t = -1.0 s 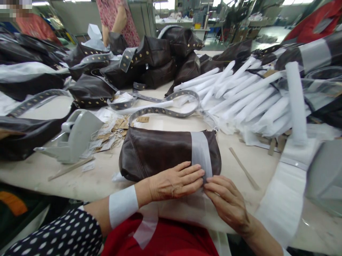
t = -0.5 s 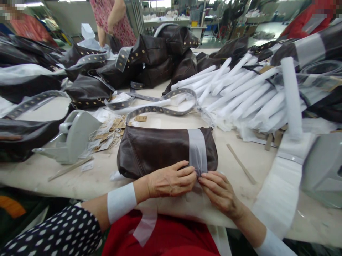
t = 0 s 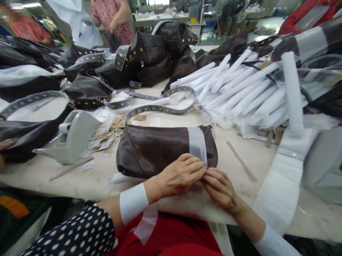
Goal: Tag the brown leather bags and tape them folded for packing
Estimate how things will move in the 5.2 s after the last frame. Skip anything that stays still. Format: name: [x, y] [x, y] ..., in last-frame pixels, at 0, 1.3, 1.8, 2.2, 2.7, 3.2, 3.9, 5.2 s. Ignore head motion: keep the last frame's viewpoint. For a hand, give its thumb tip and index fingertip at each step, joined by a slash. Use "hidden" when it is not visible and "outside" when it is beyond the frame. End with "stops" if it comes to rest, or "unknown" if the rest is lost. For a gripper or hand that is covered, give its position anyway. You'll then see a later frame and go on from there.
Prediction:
left hand: [204, 178]/[208, 172] [200, 179]/[205, 172] [195, 178]/[203, 173] [192, 181]/[200, 171] [192, 177]/[196, 177] [192, 169]/[192, 175] [195, 179]/[201, 172] [190, 176]/[201, 174]
right hand: [207, 184]/[200, 185] [210, 201]/[198, 196] [209, 177]/[199, 176] [207, 174]/[198, 174] [207, 177]/[200, 178] [203, 166]/[200, 168] [202, 162]/[201, 167] unknown

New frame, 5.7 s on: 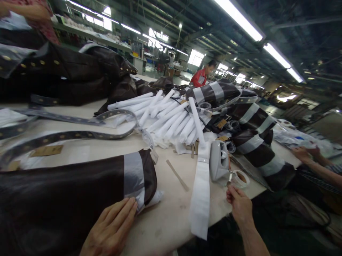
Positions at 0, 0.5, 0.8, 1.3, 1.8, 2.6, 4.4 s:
brown leather bag with studded strap: [69, 201] [81, 201] [79, 201] [76, 205] [74, 205] [74, 204] [66, 204]
white translucent wrapping strip: [134, 179] [136, 178] [136, 175] [137, 170] [135, 171] [132, 177] [127, 174]
piece of clear tape: [230, 178] [178, 188] [131, 197] [131, 193] [128, 193] [129, 201] hidden
left hand: [121, 220]/[139, 210] [128, 221]/[136, 208] [126, 223]/[134, 212] [124, 226]/[136, 209] [122, 228]/[137, 209] [125, 225]/[136, 208] outside
right hand: [227, 186]/[227, 190] [176, 239]/[180, 243] [138, 193]/[139, 200] [139, 189]/[137, 196] [136, 187]/[135, 194] [140, 209]/[128, 206] [112, 185]/[105, 178]

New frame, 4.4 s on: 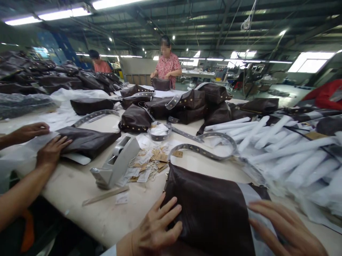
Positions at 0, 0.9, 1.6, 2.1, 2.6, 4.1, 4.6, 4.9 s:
brown leather bag with studded strap: [216, 212] [206, 202] [204, 207] [222, 212] [220, 216] [225, 219] [222, 216] [221, 215]
white translucent wrapping strip: [256, 213] [266, 230] stops
white translucent wrapping strip: hidden [190, 161] [174, 151] [180, 189] [181, 192] [188, 201] [188, 197] [189, 197]
left hand: [174, 229]/[181, 227] [177, 218]/[180, 219] [172, 233]/[181, 228] [167, 226]/[177, 220] [174, 229]/[180, 212] [185, 231]/[191, 226] [178, 223]/[188, 222] [181, 224]/[185, 228]
right hand: [255, 221]/[244, 207] [191, 169]/[192, 168] [177, 157]/[183, 155] [185, 200]/[178, 204] [181, 224]/[176, 231] outside outside/[184, 249] outside/[185, 249]

